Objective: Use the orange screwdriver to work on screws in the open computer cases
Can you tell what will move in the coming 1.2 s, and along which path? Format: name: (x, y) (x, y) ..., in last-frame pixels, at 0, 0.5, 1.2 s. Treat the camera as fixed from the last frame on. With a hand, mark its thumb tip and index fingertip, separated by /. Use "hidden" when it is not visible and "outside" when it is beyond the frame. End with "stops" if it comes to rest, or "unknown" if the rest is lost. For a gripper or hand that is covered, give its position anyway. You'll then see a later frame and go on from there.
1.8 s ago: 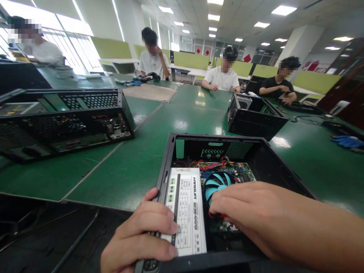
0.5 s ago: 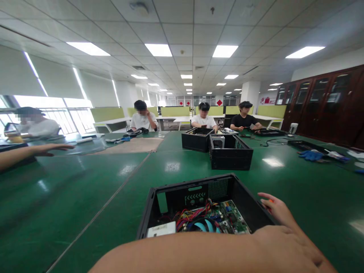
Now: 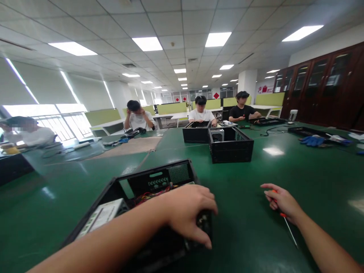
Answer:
orange and black screwdriver: (283, 215) (275, 215) (275, 208)
black computer case with teal fan and large white power supply label: (145, 212) (97, 181) (97, 181)
left hand: (208, 248)/(217, 219) (180, 149)/(177, 146) (224, 151)/(219, 151)

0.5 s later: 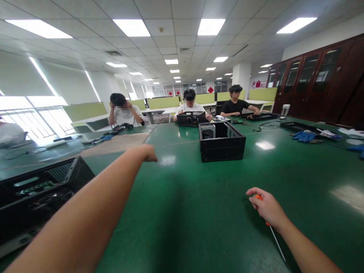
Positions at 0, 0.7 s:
black computer case with grey power supply: (221, 142) (220, 149)
left hand: (163, 150)/(159, 146) (213, 152)/(207, 152)
right hand: (250, 197)/(247, 194) (259, 192)/(254, 192)

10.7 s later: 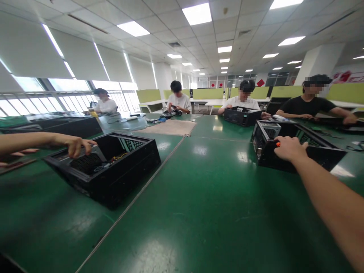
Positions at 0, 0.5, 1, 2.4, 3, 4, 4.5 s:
orange and black screwdriver: (278, 144) outside hidden outside outside outside outside
black computer case with red graphics card: (293, 148) (325, 219) hidden hidden hidden hidden hidden
right hand: (278, 147)/(274, 141) outside/(288, 223) unknown

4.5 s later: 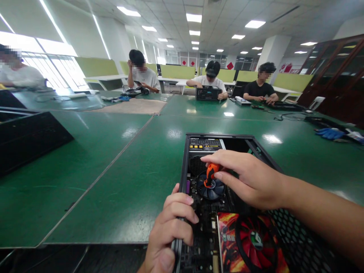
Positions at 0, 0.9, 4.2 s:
orange and black screwdriver: (210, 175) (208, 178) (232, 120)
black computer case with red graphics card: (234, 206) (234, 206) (36, 134)
black computer case with teal fan and green motherboard: (208, 93) (208, 93) (238, 116)
right hand: (219, 176)/(201, 163) (204, 183)/(204, 174) (231, 121)/(230, 116)

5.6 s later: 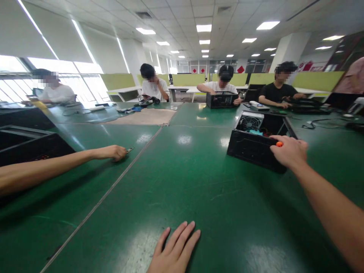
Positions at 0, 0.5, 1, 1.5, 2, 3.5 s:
orange and black screwdriver: (279, 144) outside outside outside (311, 270) (233, 265)
black computer case with teal fan and green motherboard: (263, 141) (269, 239) outside outside outside outside
left hand: (197, 266)/(201, 235) (173, 268)/(177, 224) unknown
right hand: (273, 144)/(270, 140) outside unknown

